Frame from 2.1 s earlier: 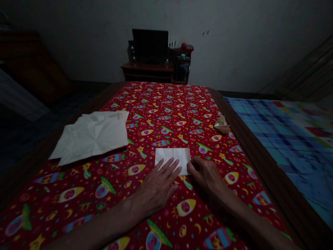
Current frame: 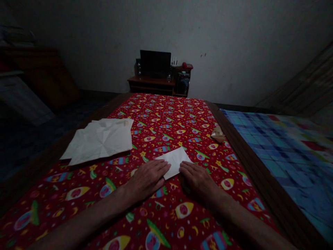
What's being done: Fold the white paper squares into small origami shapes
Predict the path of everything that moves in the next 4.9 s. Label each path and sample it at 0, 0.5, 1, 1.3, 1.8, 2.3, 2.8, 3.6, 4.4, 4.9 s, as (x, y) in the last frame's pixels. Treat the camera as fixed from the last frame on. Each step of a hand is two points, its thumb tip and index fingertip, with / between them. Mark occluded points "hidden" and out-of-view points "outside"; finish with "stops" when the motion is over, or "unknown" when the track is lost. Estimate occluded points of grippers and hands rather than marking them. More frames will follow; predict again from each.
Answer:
white folded paper: (174, 162) (178, 165) (179, 162) (177, 164) (176, 169) (176, 165) stops
left hand: (164, 179)/(172, 168) (171, 181)/(172, 180) (171, 176)/(171, 178) (164, 174)/(173, 169) (166, 180)/(170, 180) (166, 167)/(168, 156) (166, 167)/(168, 153) (173, 184)/(185, 176) (163, 185)/(173, 176) (168, 184)/(173, 169)
right hand: (185, 175)/(179, 172) (188, 183)/(182, 178) (187, 176)/(187, 178) (190, 177)/(187, 179) (191, 180)/(185, 180) (187, 170)/(190, 179) (187, 170)/(192, 179) (189, 171)/(190, 174) (185, 197)/(183, 173) (184, 193)/(181, 172)

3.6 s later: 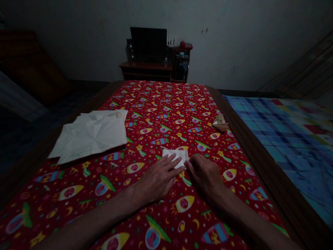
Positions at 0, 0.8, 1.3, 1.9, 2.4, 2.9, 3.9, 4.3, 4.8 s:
left hand: (173, 178)/(185, 169) (162, 179)/(172, 169) (167, 177)/(172, 162) (166, 181)/(174, 168) (174, 178)/(180, 164) (164, 173)/(169, 161) (169, 175)/(171, 174) (170, 168)/(170, 173) (169, 164)/(166, 168)
right hand: (189, 164)/(190, 167) (185, 189)/(183, 166) (184, 186)/(181, 165) (188, 191)/(185, 169) (189, 188)/(185, 169) (190, 162)/(192, 161) (184, 172)/(182, 172) (186, 170)/(186, 173) (186, 168)/(187, 170)

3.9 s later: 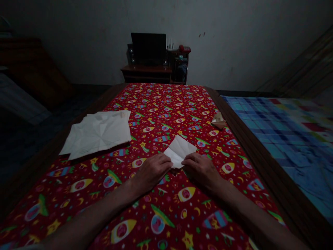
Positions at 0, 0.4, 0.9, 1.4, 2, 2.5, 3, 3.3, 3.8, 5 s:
white folded paper: (179, 151) (180, 150) (180, 150) (180, 151) (180, 150) (179, 149) (179, 150) (179, 150) (177, 152) (180, 163)
left hand: (171, 168)/(173, 168) (172, 163)/(172, 167) (171, 159)/(168, 162) (171, 159)/(169, 163) (171, 159)/(170, 160) (172, 168)/(180, 162) (170, 170)/(178, 162) (161, 172)/(173, 164) (159, 172)/(168, 169) (174, 180)/(178, 163)
right hand: (185, 165)/(183, 166) (187, 163)/(187, 167) (187, 162)/(188, 164) (187, 161)/(188, 165) (188, 162)/(189, 165) (187, 161)/(186, 162) (188, 171)/(184, 163) (190, 171)/(185, 164) (190, 158)/(187, 152) (185, 170)/(183, 167)

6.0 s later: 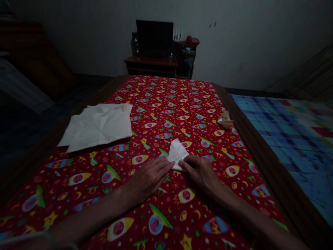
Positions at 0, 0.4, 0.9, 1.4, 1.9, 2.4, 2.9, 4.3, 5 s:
left hand: (167, 175)/(176, 166) (164, 175)/(176, 168) (164, 174)/(175, 167) (164, 174)/(176, 167) (161, 176)/(172, 170) (162, 176)/(171, 171) (162, 176)/(173, 172) (175, 158)/(179, 146) (172, 148)/(174, 146)
right hand: (182, 163)/(185, 170) (181, 161)/(186, 167) (182, 160)/(186, 166) (192, 161)/(187, 156) (180, 187)/(175, 166) (187, 184)/(182, 169) (178, 196)/(174, 173) (186, 170)/(191, 152) (191, 158)/(192, 160)

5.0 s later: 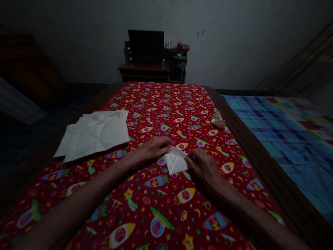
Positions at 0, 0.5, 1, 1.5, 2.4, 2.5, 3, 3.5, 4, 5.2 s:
left hand: (169, 150)/(171, 148) (170, 161)/(168, 156) (165, 156)/(166, 159) (163, 165)/(169, 161) (174, 185)/(183, 168) (172, 184)/(182, 168) (166, 180)/(173, 163) (165, 178)/(174, 165) (168, 160)/(164, 150) (165, 163)/(165, 167)
right hand: (188, 158)/(189, 161) (184, 161)/(186, 161) (189, 162)/(187, 164) (192, 171)/(184, 164) (193, 176)/(180, 166) (196, 177)/(183, 166) (201, 178)/(188, 167) (201, 175)/(190, 167) (192, 166)/(192, 167) (194, 165)/(192, 167)

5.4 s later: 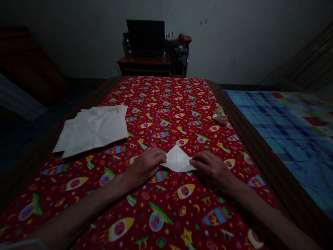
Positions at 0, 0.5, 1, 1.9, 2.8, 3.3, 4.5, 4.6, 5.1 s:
white folded paper: (177, 160) (177, 156) (177, 156) (178, 156) (177, 156) (176, 154) (182, 157) (182, 157) (182, 149)
left hand: (162, 163)/(165, 164) (165, 159)/(163, 164) (162, 160)/(158, 162) (169, 173)/(184, 164) (160, 175)/(170, 162) (171, 175)/(177, 163) (176, 163)/(173, 164) (176, 163)/(173, 164) (179, 157)/(179, 157)
right hand: (196, 168)/(189, 164) (191, 165)/(191, 167) (192, 160)/(197, 168) (193, 159)/(198, 167) (194, 180)/(187, 164) (182, 174)/(177, 163) (199, 167)/(198, 170) (199, 167)/(197, 170) (190, 165)/(189, 164)

